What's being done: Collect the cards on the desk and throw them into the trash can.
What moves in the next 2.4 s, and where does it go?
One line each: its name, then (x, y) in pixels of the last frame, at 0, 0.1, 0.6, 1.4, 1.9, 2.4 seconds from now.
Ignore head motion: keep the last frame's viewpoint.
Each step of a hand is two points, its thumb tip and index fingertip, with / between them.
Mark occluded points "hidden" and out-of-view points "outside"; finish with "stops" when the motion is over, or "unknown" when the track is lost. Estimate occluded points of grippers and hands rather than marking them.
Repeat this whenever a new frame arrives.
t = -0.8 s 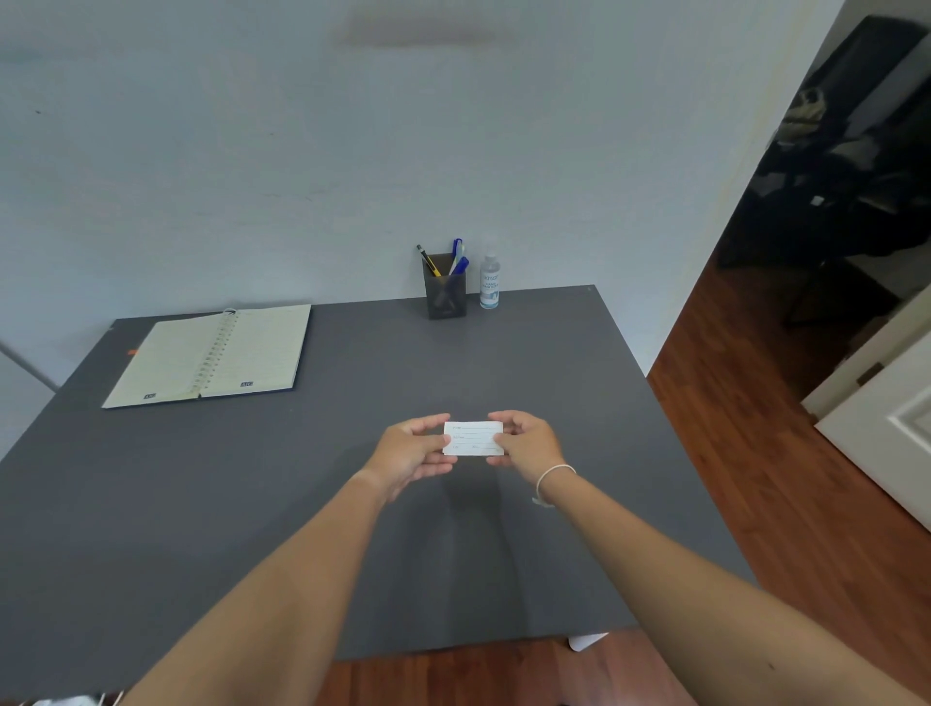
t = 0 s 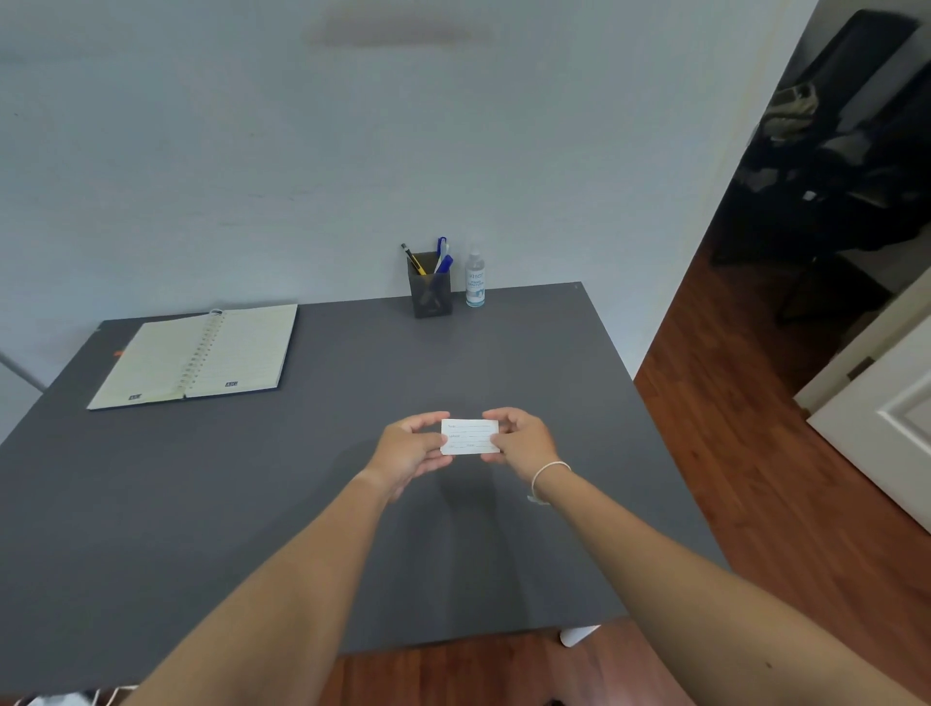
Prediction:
white cards: (470, 437) (480, 434) (543, 423) (611, 385) (641, 364) (635, 391)
left hand: (445, 438)/(451, 414) (455, 436)/(459, 412) (520, 423)/(525, 404) (588, 378)/(594, 367) (612, 360)/(620, 353) (625, 368)/(616, 351)
right hand: (496, 442)/(481, 418) (508, 440)/(490, 418) (573, 428)/(554, 406) (633, 397)/(626, 374) (659, 379)/(655, 359) (652, 398)/(646, 383)

